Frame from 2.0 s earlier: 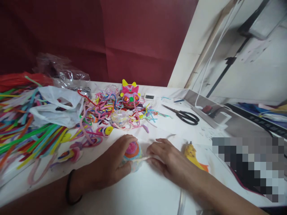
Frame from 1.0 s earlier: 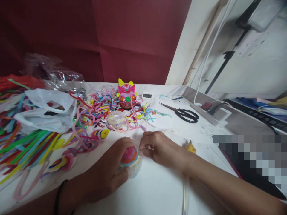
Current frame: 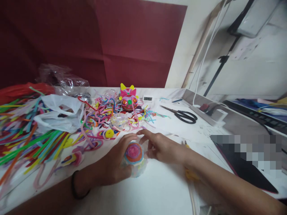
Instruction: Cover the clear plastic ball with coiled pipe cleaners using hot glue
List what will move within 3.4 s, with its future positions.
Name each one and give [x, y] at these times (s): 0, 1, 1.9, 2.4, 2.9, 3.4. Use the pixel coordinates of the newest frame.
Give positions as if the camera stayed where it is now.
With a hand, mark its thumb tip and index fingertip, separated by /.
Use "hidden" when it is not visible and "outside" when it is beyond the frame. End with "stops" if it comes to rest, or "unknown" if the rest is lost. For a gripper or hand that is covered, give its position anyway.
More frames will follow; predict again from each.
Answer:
clear plastic ball with colorful coils: [135, 158] [132, 154] [131, 154] [132, 153] [129, 154] [130, 154]
pale cream pipe cleaner: [144, 145] [141, 147] [142, 150] [142, 149] [141, 152] [141, 152]
left hand: [130, 167]/[139, 141] [135, 164]/[136, 145] [131, 160]/[135, 145] [130, 160]/[136, 147] [131, 165]/[135, 144] [129, 159]/[135, 146]
right hand: [147, 155]/[137, 137] [142, 158]/[138, 143] [142, 154]/[140, 150] [143, 152]/[140, 150] [141, 155]/[139, 153] [141, 154]/[139, 151]

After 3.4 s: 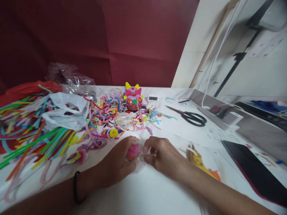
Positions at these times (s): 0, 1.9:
pale cream pipe cleaner: [146, 154] [154, 142]
yellow hot glue gun: [196, 159] [200, 167]
right hand: [145, 157]/[143, 153] [228, 192]/[212, 169]

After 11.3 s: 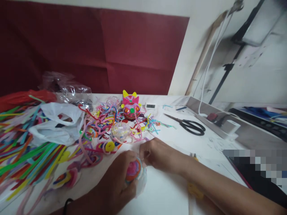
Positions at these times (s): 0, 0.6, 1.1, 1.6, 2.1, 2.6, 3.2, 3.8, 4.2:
pale cream pipe cleaner: [143, 161] [138, 154] [145, 165] [142, 160] [147, 161] [147, 162] [148, 164] [148, 164] [152, 169]
left hand: [129, 181]/[139, 162] [129, 178]/[134, 161] [138, 181]/[137, 160] unknown
right hand: [146, 163]/[140, 163] [144, 166]/[134, 155] [151, 175]/[138, 162] [152, 175]/[139, 159] [146, 173]/[139, 158] [146, 172]/[139, 159] [146, 172]/[142, 164] [148, 171]/[141, 160] [157, 167]/[153, 159]

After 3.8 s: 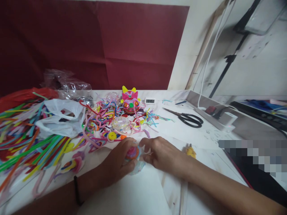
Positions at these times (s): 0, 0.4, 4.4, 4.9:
pale cream pipe cleaner: [145, 152] [149, 156] [160, 149] [159, 149]
right hand: [145, 158]/[139, 149] [153, 154]/[149, 148] unknown

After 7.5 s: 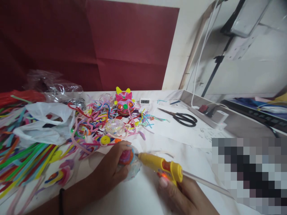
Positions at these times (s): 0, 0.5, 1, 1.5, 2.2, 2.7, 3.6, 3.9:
pale cream pipe cleaner: [155, 150] [155, 151] [150, 153] [154, 153] [140, 156] [137, 151] [136, 145] [136, 147]
yellow hot glue gun: hidden [160, 162] [183, 152] [181, 157] [180, 148] stops
left hand: [126, 165]/[131, 150] [126, 165]/[131, 147] [126, 164]/[130, 146] [126, 165]/[131, 148] [127, 164]/[132, 150] [127, 165]/[133, 153] [123, 164]/[128, 150] [127, 173]/[128, 154]

